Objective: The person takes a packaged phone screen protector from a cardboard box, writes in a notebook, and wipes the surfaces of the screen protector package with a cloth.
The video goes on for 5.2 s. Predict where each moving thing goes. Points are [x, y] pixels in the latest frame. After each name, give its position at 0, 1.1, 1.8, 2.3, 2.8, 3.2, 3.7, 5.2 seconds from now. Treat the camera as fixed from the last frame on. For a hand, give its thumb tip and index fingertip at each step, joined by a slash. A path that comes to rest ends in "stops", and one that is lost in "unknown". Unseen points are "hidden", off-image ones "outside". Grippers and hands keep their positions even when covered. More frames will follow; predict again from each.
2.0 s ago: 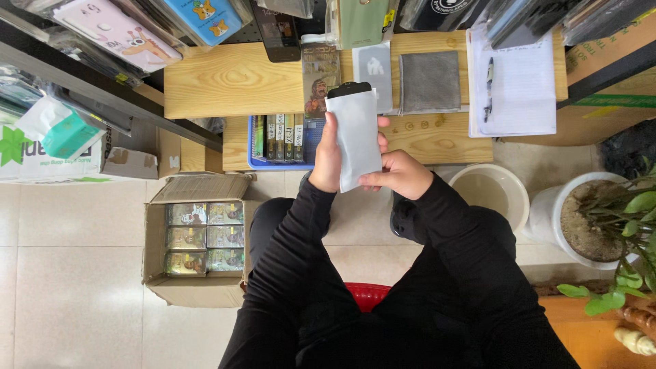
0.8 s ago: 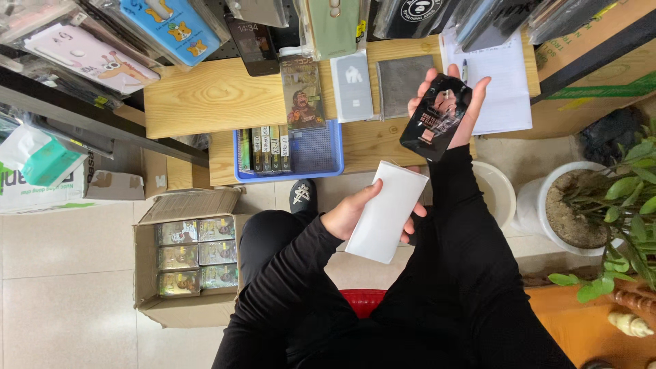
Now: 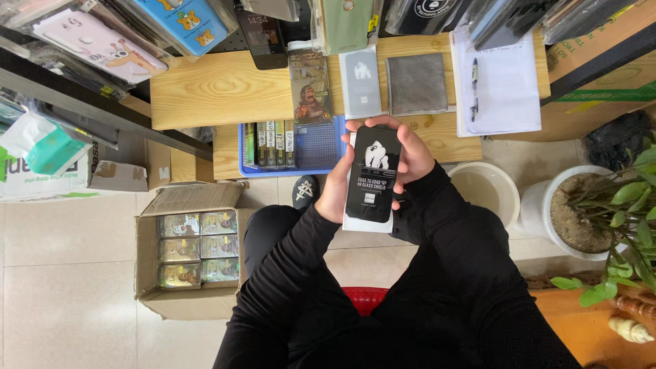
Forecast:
black glass screen protector with gorilla print: [373, 173] [363, 164] [331, 143] [329, 143] [367, 171] [337, 146] [343, 152] [351, 157]
white protective sleeve: [366, 224] [356, 211] [328, 196] [322, 195] [346, 174] [325, 198] [329, 202] [336, 161]
left hand: [348, 141]/[402, 171] [339, 139]/[383, 149] [303, 123]/[346, 119] [301, 123]/[341, 117] [351, 146]/[385, 153] [312, 121]/[356, 121] [313, 119]/[368, 124] [327, 120]/[371, 129]
right hand: [408, 131]/[372, 120] [376, 164]/[377, 115] [337, 210]/[320, 174] [339, 220]/[317, 191] [391, 158]/[375, 119] [352, 219]/[328, 181] [344, 212]/[323, 180] [352, 205]/[329, 173]

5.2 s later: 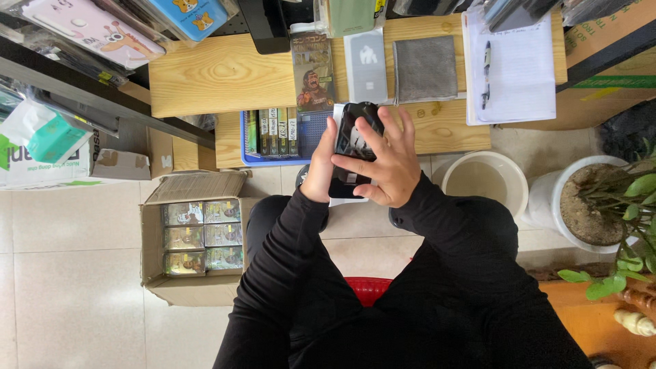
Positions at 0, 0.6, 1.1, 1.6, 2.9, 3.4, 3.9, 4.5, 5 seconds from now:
black glass screen protector with gorilla print: [355, 149] [371, 167] [363, 153] [354, 144] [308, 120] [320, 124] [315, 125] [325, 132] [340, 141]
white protective sleeve: [339, 154] [360, 132] [348, 201] [335, 168] [309, 154] [316, 151] [316, 160] [316, 154] [328, 151]
left hand: [330, 110]/[376, 120] [361, 135]/[393, 147] [342, 130]/[382, 134] [328, 120]/[366, 119] [263, 108]/[279, 80] [282, 110]/[294, 86] [275, 111]/[293, 87] [294, 107]/[306, 86] [323, 113]/[332, 93]
right hand: [355, 199]/[332, 165] [383, 172]/[368, 123] [387, 159]/[388, 101] [380, 172]/[374, 112] [361, 195]/[347, 147] [351, 212]/[334, 170] [367, 197]/[349, 155] [350, 224]/[330, 186] [358, 215]/[334, 180]

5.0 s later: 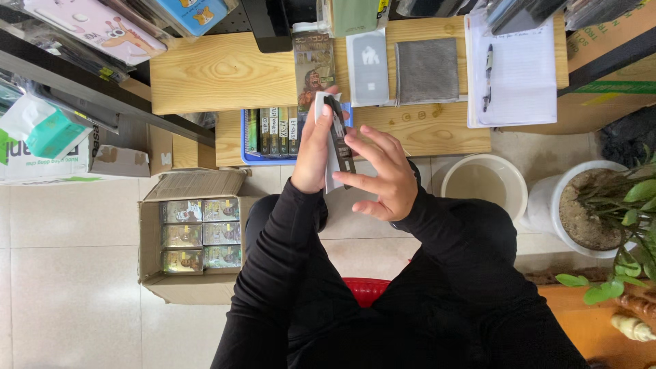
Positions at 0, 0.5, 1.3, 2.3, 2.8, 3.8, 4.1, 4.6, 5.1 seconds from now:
black glass screen protector with gorilla print: [341, 141] [374, 170] [380, 147] [412, 161] [406, 154] [405, 153] [403, 152] stops
white protective sleeve: [329, 152] [358, 173] [369, 141] [357, 138] [358, 141] [361, 140] [358, 138] [274, 68] [273, 70]
left hand: [325, 113]/[335, 93] [373, 144]/[387, 118] [399, 176]/[365, 106] [375, 148]/[369, 124] [371, 140]/[366, 120] [368, 139]/[367, 123] [369, 137]/[367, 120] [281, 58]/[268, 46] [272, 63]/[257, 43]
right hand: [358, 216]/[335, 181] [390, 178]/[366, 139] [390, 159]/[380, 118] [456, 137]/[397, 114] [448, 121]/[394, 107] [445, 115]/[394, 109] [443, 116]/[391, 107] [438, 117]/[393, 109] [441, 114]/[395, 111]

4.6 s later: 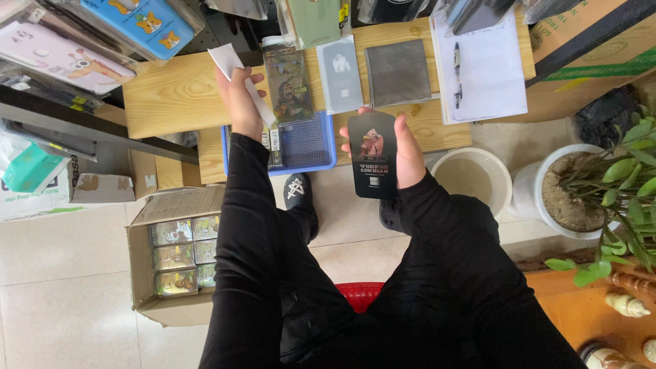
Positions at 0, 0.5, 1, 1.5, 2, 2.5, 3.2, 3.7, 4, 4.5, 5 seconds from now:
black glass screen protector with gorilla print: [373, 155] [374, 153] [374, 142] [378, 146] [361, 140] [352, 150] [347, 151] [340, 149] [311, 136] [313, 136] [347, 161]
white protective sleeve: [244, 85] [243, 87] [302, 140] [326, 135] [350, 143] [349, 202] [347, 205] [336, 202] [313, 193] [311, 198] [331, 209]
left hand: [249, 75]/[236, 64] [240, 80]/[224, 62] [304, 123]/[290, 106] [342, 142]/[332, 117] [359, 153]/[354, 121] [326, 148]/[374, 152] [319, 138]/[374, 142] [316, 133]/[350, 127] [280, 122]/[325, 114] [283, 121]/[333, 113] [325, 135]/[363, 146]
right hand: [404, 121]/[361, 116] [405, 119]/[363, 118] [403, 107]/[359, 103] [411, 113]/[365, 100] [381, 121]/[370, 102] [381, 143]/[379, 110] [376, 137]/[374, 103] [354, 174]/[334, 132] [327, 216]/[299, 182] [330, 228]/[299, 196] [365, 181]/[336, 141]

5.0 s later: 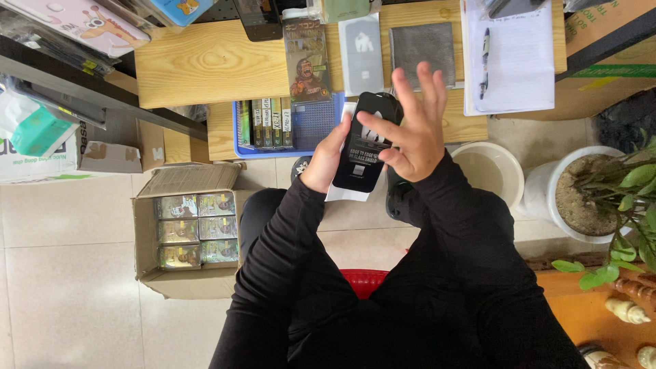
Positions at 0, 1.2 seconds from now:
left hand: [347, 115]/[384, 129] [361, 127]/[397, 143]
right hand: [387, 164]/[359, 121] [401, 149]/[383, 97]

